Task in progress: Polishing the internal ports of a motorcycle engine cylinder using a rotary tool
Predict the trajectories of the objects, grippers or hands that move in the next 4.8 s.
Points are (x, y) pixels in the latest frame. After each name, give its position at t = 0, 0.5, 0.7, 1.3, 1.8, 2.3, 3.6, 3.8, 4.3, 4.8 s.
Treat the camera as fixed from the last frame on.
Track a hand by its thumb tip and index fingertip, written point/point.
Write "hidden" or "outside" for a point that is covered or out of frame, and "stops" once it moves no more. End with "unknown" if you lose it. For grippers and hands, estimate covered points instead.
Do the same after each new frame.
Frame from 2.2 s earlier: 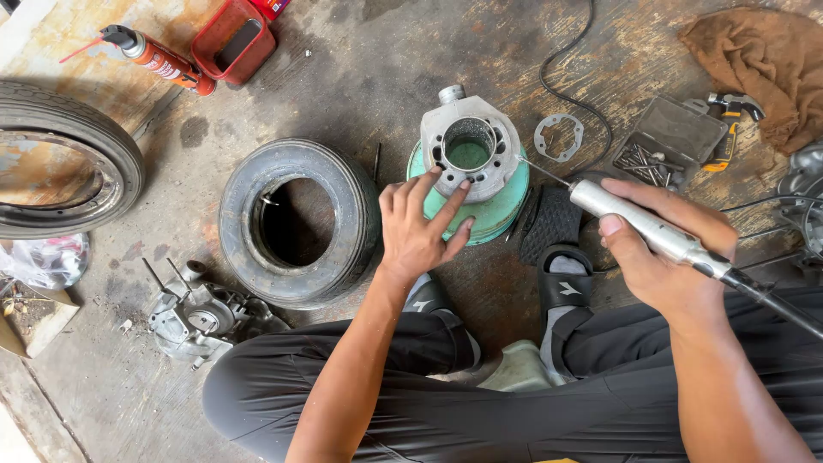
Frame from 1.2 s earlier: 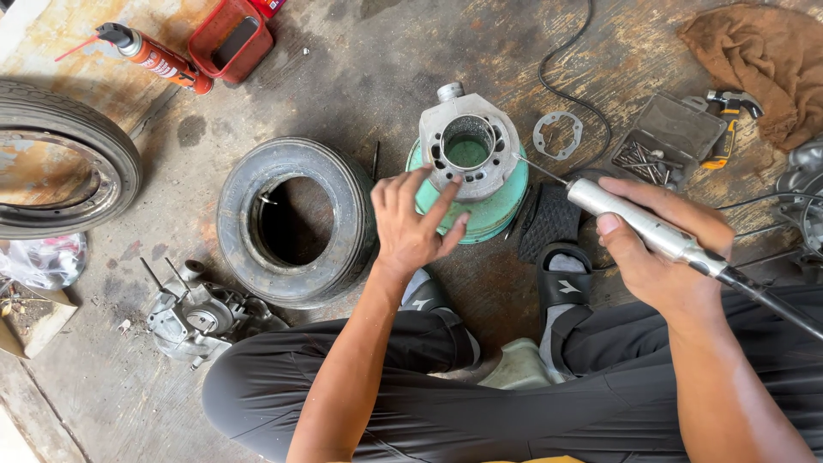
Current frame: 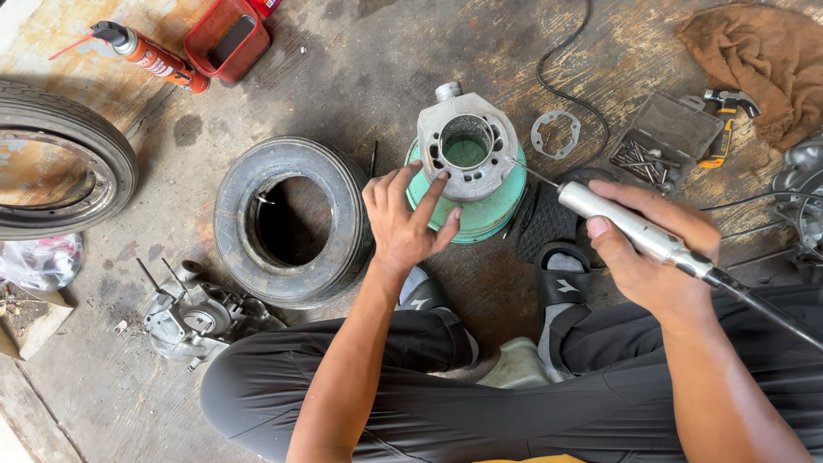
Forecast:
silver engine cylinder: (467, 143) (467, 143) (467, 143) (469, 141) (475, 143) stops
silver rotary tool with flexible shaft: (630, 228) (627, 229) (624, 228) (628, 239) (677, 238) (634, 240) (600, 258) (585, 261) (569, 262) (558, 261)
left hand: (459, 202)/(443, 171) (455, 199)/(438, 170) (479, 196)/(401, 139) (490, 202)/(414, 115) (491, 206)/(435, 121) (501, 210)/(445, 117) (471, 218)/(459, 109) (468, 217)/(458, 112) (470, 218)/(458, 111) (476, 215)/(457, 109)
right hand: (593, 226)/(603, 187) (589, 226)/(598, 187) (587, 227)/(591, 193) (593, 242)/(587, 205) (616, 229)/(634, 206) (583, 229)/(580, 200) (555, 252)/(553, 218) (544, 256)/(543, 217) (534, 255)/(531, 217) (524, 242)/(516, 214)

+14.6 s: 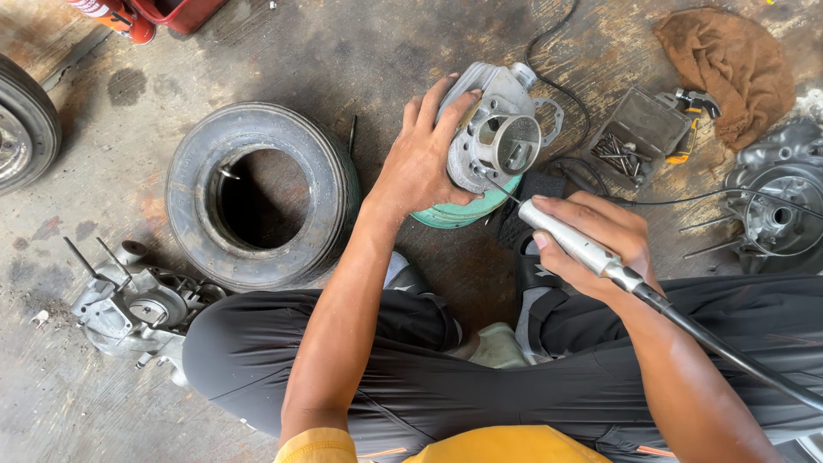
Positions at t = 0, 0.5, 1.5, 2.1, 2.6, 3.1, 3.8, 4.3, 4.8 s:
silver rotary tool with flexible shaft: (577, 242) (571, 241) (569, 237) (568, 235) (601, 265) (588, 264) (573, 253) (573, 248) (562, 239)
left hand: (466, 202)/(474, 93) (466, 203)/(474, 93) (467, 203)/(476, 95) (466, 202)/(477, 96) (466, 205)/(475, 99) (465, 207)/(477, 106) stops
right hand: (541, 238)/(538, 203) (537, 236)/(533, 197) (535, 236)/(530, 197) (535, 234)/(530, 196) (560, 257)/(558, 219) (553, 252)/(550, 218) (540, 245)/(535, 210) (542, 244)/(537, 208) (535, 237)/(528, 201)

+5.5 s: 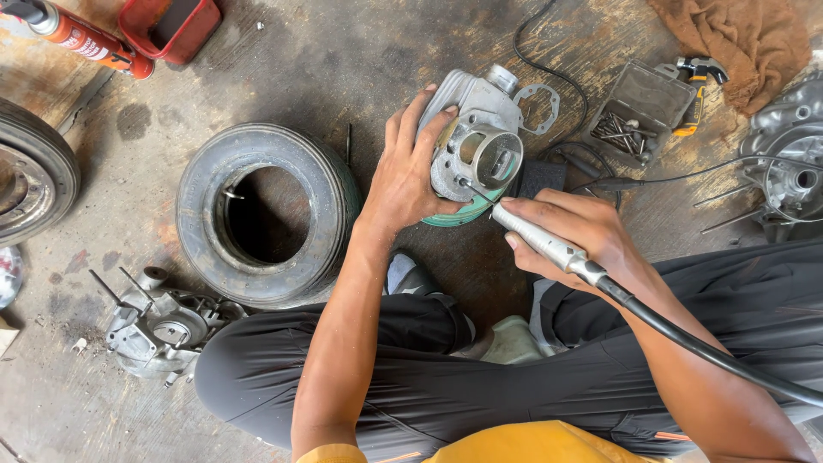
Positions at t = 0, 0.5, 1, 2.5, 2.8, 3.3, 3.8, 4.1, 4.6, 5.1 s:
silver rotary tool with flexible shaft: (547, 240) (552, 244) (555, 247) stops
left hand: (460, 210)/(453, 110) (457, 206)/(452, 109) (456, 207)/(450, 106) (459, 203)/(440, 99) stops

